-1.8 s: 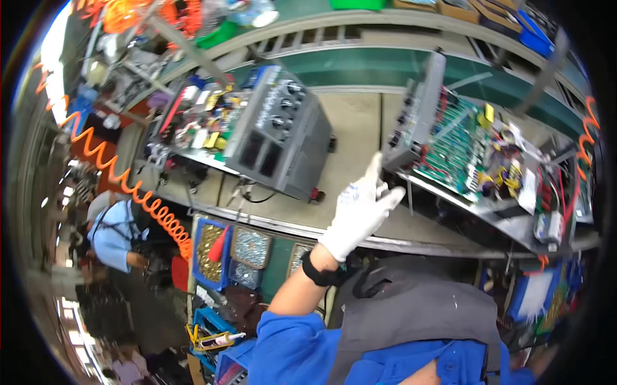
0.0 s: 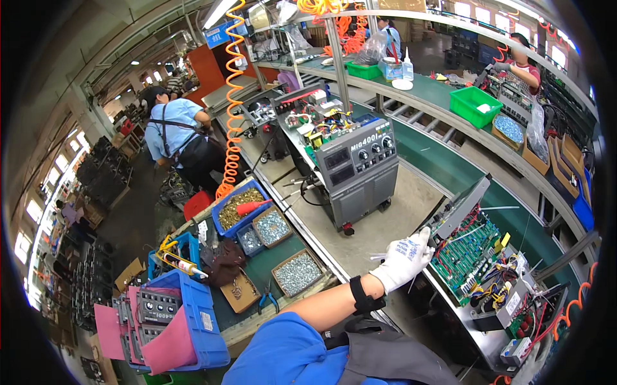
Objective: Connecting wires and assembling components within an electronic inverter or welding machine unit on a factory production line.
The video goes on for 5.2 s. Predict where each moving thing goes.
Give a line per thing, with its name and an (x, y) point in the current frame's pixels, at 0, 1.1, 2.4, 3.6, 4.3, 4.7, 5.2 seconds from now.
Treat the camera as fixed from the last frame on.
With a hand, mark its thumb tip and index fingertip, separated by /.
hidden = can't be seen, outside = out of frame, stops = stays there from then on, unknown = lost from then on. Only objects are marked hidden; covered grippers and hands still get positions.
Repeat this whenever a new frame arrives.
left hand: (428, 250)/(425, 228) (425, 246)/(421, 228) (330, 154)/(313, 139) (330, 143)/(331, 145) (322, 190)/(323, 188) (320, 192)/(320, 186) (313, 190)/(314, 188)
right hand: (538, 343)/(549, 333) (536, 347)/(549, 333) (537, 353)/(543, 344) unknown

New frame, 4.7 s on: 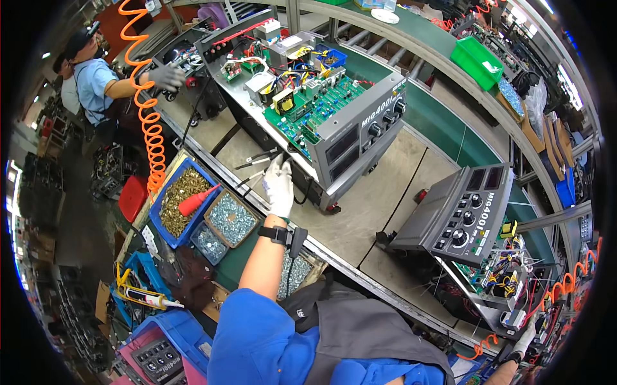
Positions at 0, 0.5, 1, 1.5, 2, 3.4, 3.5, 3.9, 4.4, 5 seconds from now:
grey MIG400I welder with open top: (310, 111) (318, 117) (345, 125) stops
grey MIG400I welder with exposed wiring and zip ties: (480, 243) (480, 243) (482, 259) (499, 276) (499, 275) (499, 275) (501, 271) (491, 264) (479, 248) (479, 244)
left hand: (286, 164)/(284, 155) (277, 164)/(277, 160) (357, 248)/(360, 235) (385, 230)/(379, 226) (375, 282)/(365, 280) (384, 275)/(377, 269) (385, 263)/(377, 258) (491, 166)/(479, 147) (483, 175)/(474, 151) (439, 342)/(441, 316)

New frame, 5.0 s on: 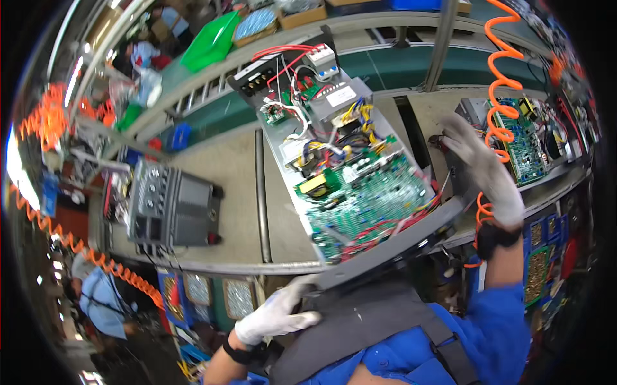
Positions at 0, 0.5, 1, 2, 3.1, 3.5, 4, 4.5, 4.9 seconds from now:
grey MIG400I welder with open top: (159, 204) (159, 204) (159, 204) (159, 204) (144, 209) (144, 208) hidden hidden hidden
grey MIG400I welder with exposed wiring and zip ties: (342, 164) (326, 186) (313, 196) (285, 195) (325, 173) (270, 192) (239, 208) (247, 195) (247, 195)
open welder chassis without front panel: (528, 137) (528, 137) (528, 137) (528, 137) (528, 137) (528, 137) (528, 137) (528, 137) (514, 138)
left hand: (310, 309)/(311, 277) (225, 154)/(224, 144) (215, 202)/(211, 190) (222, 238)/(220, 235) (147, 233)/(117, 227) (140, 236)/(117, 228) (125, 196)/(113, 164) (422, 202)/(426, 195) (460, 212)/(464, 205)
right hand: (491, 148)/(453, 117) (378, 309)/(438, 262) (424, 264)/(435, 271) (451, 192)/(456, 179) (463, 219)/(460, 203) (399, 228)/(405, 216) (288, 258)/(306, 210) (475, 218)/(498, 196) (484, 262)/(497, 242)

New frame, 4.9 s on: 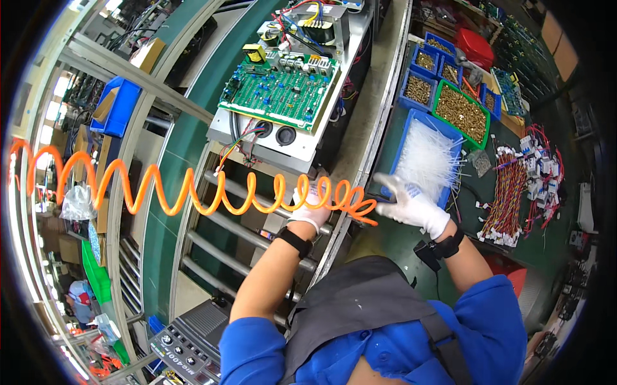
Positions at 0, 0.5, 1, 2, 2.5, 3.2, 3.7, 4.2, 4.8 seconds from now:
open welder chassis without front panel: (289, 82) (283, 108) (265, 161) (247, 213) stops
orange coiled air hose: (207, 193) (221, 208) (198, 169) (160, 82) stops
yellow and blue wire harness with white connector: hidden hidden hidden (213, 224) (213, 224) (205, 217) (198, 212) (204, 231) hidden
white-sleeved wire lead with connector: hidden hidden hidden (224, 161) (218, 173) (210, 188) stops
left hand: (324, 192)/(323, 180) (313, 226)/(308, 214) (301, 280)/(292, 275) (233, 300)/(227, 285) (209, 150)/(206, 146) (225, 226)/(213, 212) (229, 250)/(202, 232) (218, 236)/(205, 224) (223, 233)/(217, 219)
right hand: (379, 214)/(375, 180) (364, 212)/(367, 212) (379, 227)/(367, 218) (362, 128)/(362, 115) (268, 199)/(240, 174) (217, 160)/(218, 153) (231, 156)/(228, 151) (230, 157)/(228, 157) (213, 166)/(212, 161)

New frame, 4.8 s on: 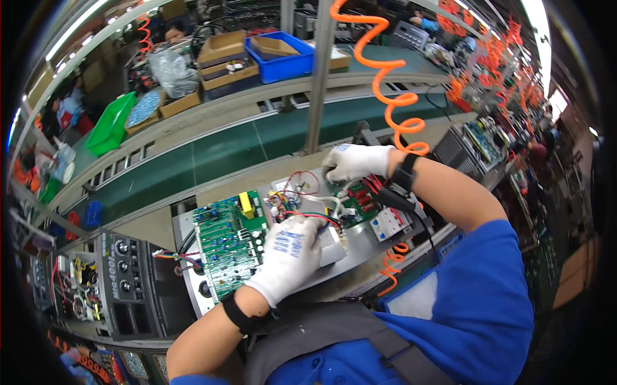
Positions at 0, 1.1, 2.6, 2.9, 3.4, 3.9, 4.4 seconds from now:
yellow and blue wire harness with white connector: hidden (288, 275) (294, 255) stops
twisted red and black wire with white connector: (301, 175) (301, 175) (272, 191) (280, 198) (280, 198) (293, 199) (298, 191)
white-sleeved wire lead with connector: (323, 200) (293, 221) (243, 146) (263, 161) (258, 171) stops
short yellow, blue and white transformer harness: hidden hidden (274, 176) (297, 183) (297, 183) hidden hidden
thin blue wire with white connector: hidden (295, 274) (273, 289) (255, 302) stops
thin red twisted wire: hidden hidden (280, 294) (189, 348) hidden hidden hidden
left hand: (315, 237)/(318, 225) (274, 337)/(281, 327) (257, 328)/(260, 319) (228, 340)/(233, 331) (176, 321)/(176, 320) (291, 268)/(291, 257) (282, 281)/(283, 276)
right hand: (333, 187)/(329, 182) (323, 242)/(301, 206) (277, 171)/(273, 162) (283, 181)/(294, 178) (266, 86)/(272, 80) (265, 185)/(278, 178) (285, 170)/(286, 173)

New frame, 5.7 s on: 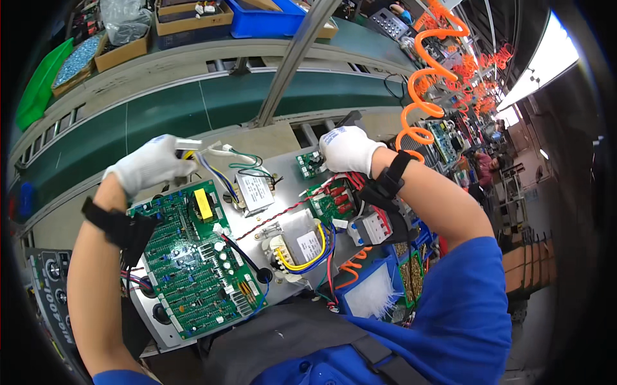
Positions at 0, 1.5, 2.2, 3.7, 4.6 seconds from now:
twisted red and black wire with white connector: (289, 208) hidden (250, 229) hidden hidden
short yellow, blue and white transformer harness: (207, 166) (248, 193) stops
thin blue wire with white connector: (258, 308) (258, 308) (259, 304) (255, 266) (277, 250)
thin red twisted wire: hidden hidden (237, 374) (230, 266) (248, 286)
left hand: (194, 169)/(188, 166) (212, 219)/(200, 218) (254, 333)/(252, 332) (218, 282)/(225, 270) (160, 314)/(154, 298)
right hand: (331, 160)/(332, 156) (219, 234)/(222, 228) (238, 224)/(244, 215) (242, 274)/(245, 266) (240, 231)/(255, 225)

